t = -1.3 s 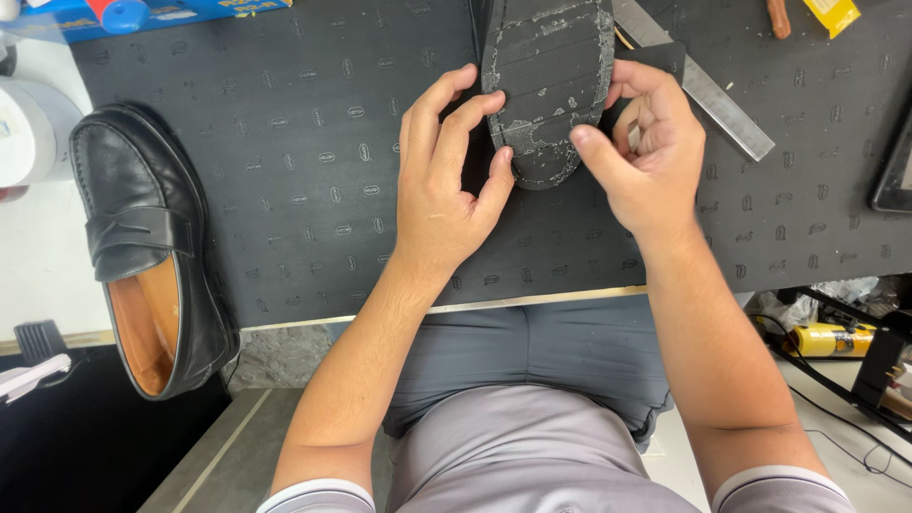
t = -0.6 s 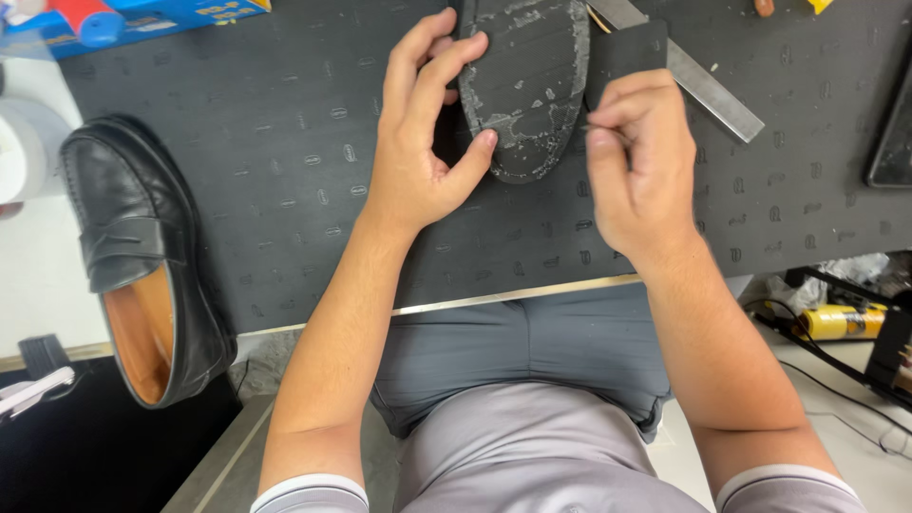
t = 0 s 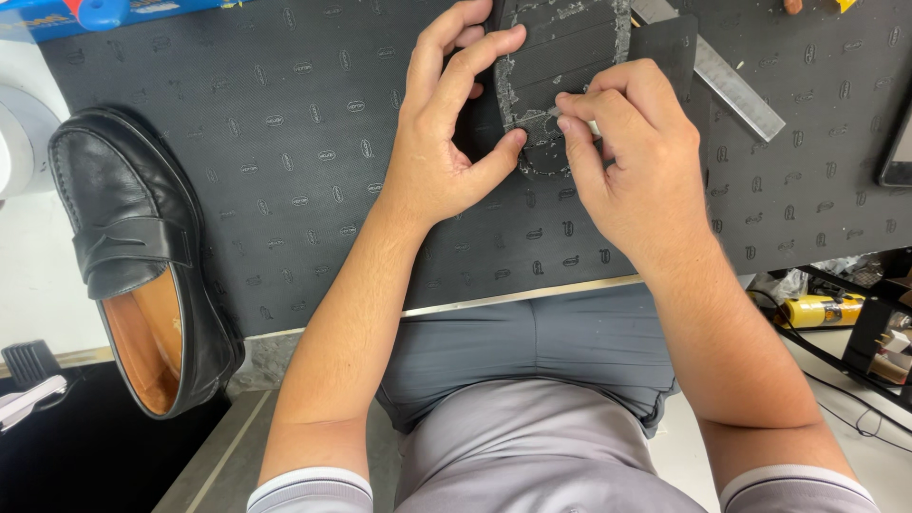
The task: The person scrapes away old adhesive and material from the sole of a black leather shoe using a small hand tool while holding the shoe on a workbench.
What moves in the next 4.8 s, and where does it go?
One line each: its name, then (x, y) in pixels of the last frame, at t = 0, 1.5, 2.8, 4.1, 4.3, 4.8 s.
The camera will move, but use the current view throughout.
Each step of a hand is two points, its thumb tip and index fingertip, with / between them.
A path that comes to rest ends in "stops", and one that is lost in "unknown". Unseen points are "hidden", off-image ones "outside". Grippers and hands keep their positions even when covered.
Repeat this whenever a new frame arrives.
black leather shoe with worn, glue-flecked sole: (563, 54) (564, 52) (570, 54) (564, 51) (566, 52) (580, 62)
small scraper blade with white handle: (587, 124) (591, 124) (569, 121) (570, 129) (577, 131) (643, 133)
left hand: (522, 141)/(515, 54) (530, 136)/(515, 58) (534, 137)/(520, 60) (529, 136)/(542, 96) (533, 136)/(553, 107) (531, 119)/(522, 130)
right hand: (566, 116)/(567, 113) (560, 114)/(569, 109) (571, 107)/(574, 117) (549, 118)/(563, 119) (550, 115)/(569, 122) (616, 123)/(634, 118)

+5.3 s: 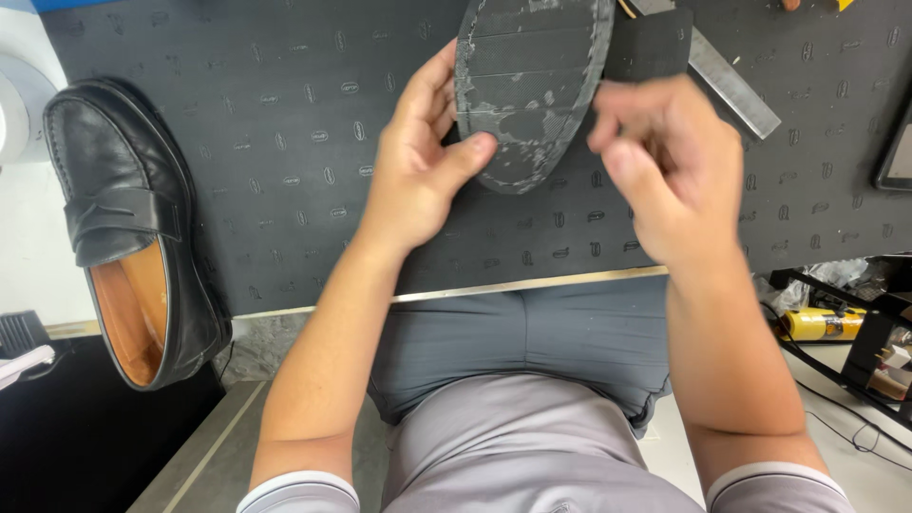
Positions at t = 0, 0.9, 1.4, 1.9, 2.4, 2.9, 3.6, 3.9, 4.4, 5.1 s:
black leather shoe with worn, glue-flecked sole: (536, 57) (641, 158) (643, 160) (642, 160) (644, 162) (633, 159) stops
small scraper blade with white handle: (611, 137) (575, 159) (570, 166) (552, 162) (555, 159) (525, 148) (531, 150) (611, 127) (601, 122) (607, 118)
left hand: (494, 141)/(463, 46) (517, 103)/(556, 93) (517, 114)/(558, 103) (522, 118)/(560, 104) (520, 118)/(559, 105) (506, 121)/(535, 103) (513, 148)/(511, 133) (513, 139)/(507, 137) (492, 121)/(486, 116) (517, 140)/(511, 129)
right hand: (621, 144)/(614, 108) (571, 167)/(561, 121) (558, 174)/(574, 165) (555, 175)/(549, 158) (556, 168)/(552, 151) (528, 157)/(527, 138) (533, 157)/(533, 137) (579, 128)/(594, 113) (562, 125)/(585, 126) (595, 126)/(587, 118)

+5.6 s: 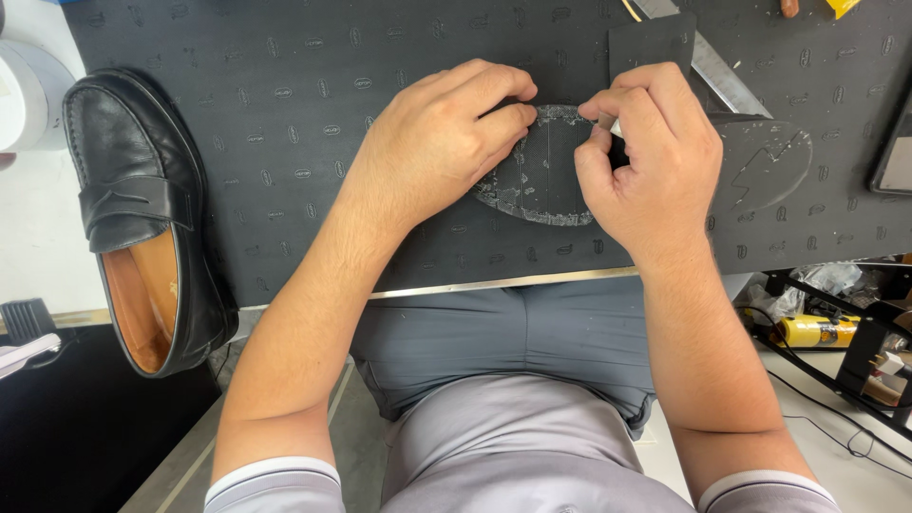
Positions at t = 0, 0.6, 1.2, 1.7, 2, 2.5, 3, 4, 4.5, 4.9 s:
small scraper blade with white handle: (616, 128) (652, 135) (667, 119) (710, 135) (736, 144) (733, 153) (732, 159) (728, 158) stops
left hand: (520, 130)/(523, 115) (514, 115)/(521, 94) (505, 129)/(497, 130) (515, 113)/(518, 90) (546, 134)/(545, 107) (550, 112)/(548, 101) (547, 111)/(554, 74) (562, 127)/(560, 94) (543, 97)/(544, 87) (541, 105)/(530, 105)
right hand: (607, 136)/(595, 125) (650, 127)/(626, 108) (656, 115)/(633, 101) (738, 122)/(726, 123) (701, 123)/(699, 123) (712, 140)/(701, 133) (709, 142)/(703, 137) stops

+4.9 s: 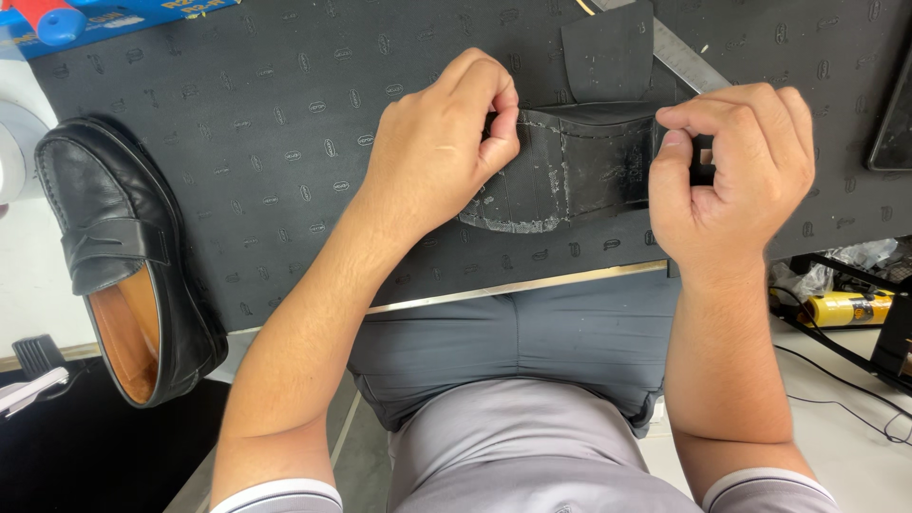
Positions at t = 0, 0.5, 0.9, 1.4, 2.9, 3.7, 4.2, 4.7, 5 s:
black leather shoe with worn, glue-flecked sole: (613, 161) (612, 160) (613, 163) (536, 73) (536, 77) (538, 79) (540, 79) (550, 84) (552, 88)
small scraper blade with white handle: (707, 157) (707, 152) (702, 147) (587, 173) hidden (556, 146) stops
left hand: (507, 112)/(494, 114) (529, 146)/(535, 109) (533, 211)/(501, 98) (509, 154)/(399, 71) (508, 162)/(402, 80) (518, 166)/(404, 74) (516, 169)/(411, 76) (526, 174)/(427, 87) (526, 172)/(431, 89)
right hand: (688, 143)/(674, 134) (687, 143)/(674, 131) (677, 128)/(672, 121) (581, 181)/(591, 171) (550, 139)/(533, 132) (551, 147)/(544, 134) (548, 144)/(540, 134) (551, 142)/(549, 129) (554, 139)/(554, 134)

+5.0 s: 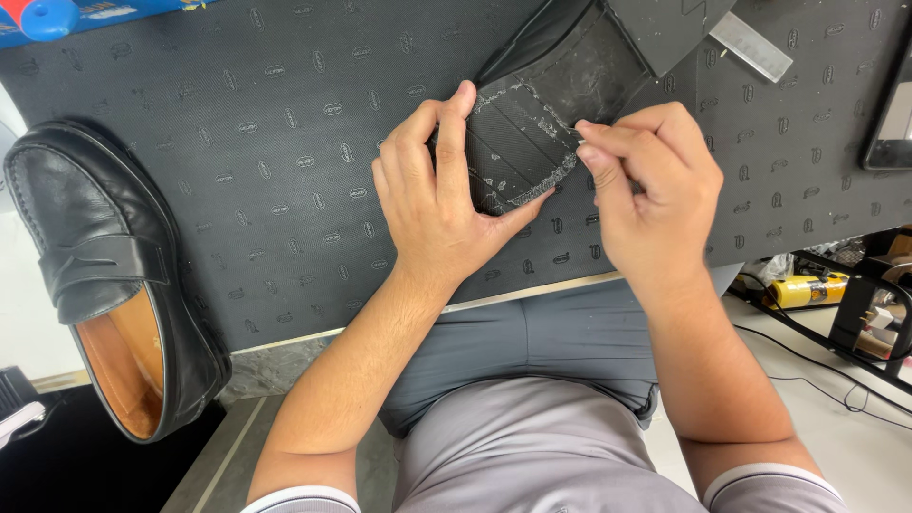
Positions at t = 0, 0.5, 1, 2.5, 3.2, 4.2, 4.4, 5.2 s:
black leather shoe with worn, glue-flecked sole: (587, 88) (583, 87) (584, 84) (594, 94) (555, 76) (562, 86) stops
small scraper blade with white handle: (586, 144) (577, 132) (588, 135) (645, 144) (600, 112) (601, 115) (598, 114) hidden
left hand: (551, 174)/(465, 89) (551, 176)/(468, 89) (552, 171)/(464, 84) (604, 75)/outside (543, 36)/outside (548, 45)/outside (550, 46)/outside (548, 42)/outside
right hand: (584, 140)/(586, 135) (589, 139)/(591, 133) (598, 138)/(601, 132) (621, 142)/(628, 131) (614, 120)/(620, 107) (608, 121)/(614, 108) (611, 121)/(613, 108) (619, 125)/(599, 110)

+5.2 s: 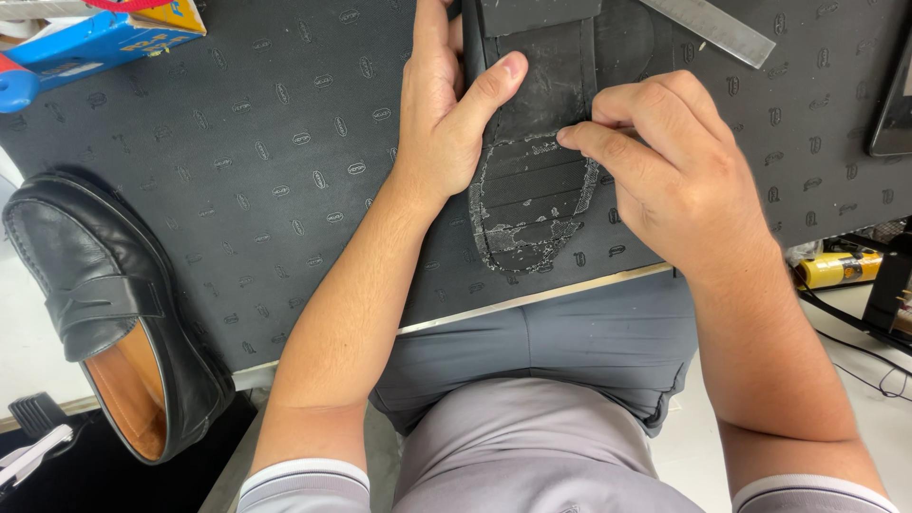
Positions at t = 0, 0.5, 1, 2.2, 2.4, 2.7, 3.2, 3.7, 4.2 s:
small scraper blade with white handle: hidden hidden (577, 139) hidden hidden (584, 137) (552, 143) (547, 144) hidden
right hand: (598, 144)/(573, 133) (587, 134)/(587, 127) (587, 143)/(580, 128) (574, 149)/(575, 137) (581, 136)/(576, 131) (583, 131)/(597, 125) (565, 152)/(571, 141) (551, 151)/(562, 144) (554, 151)/(551, 142)

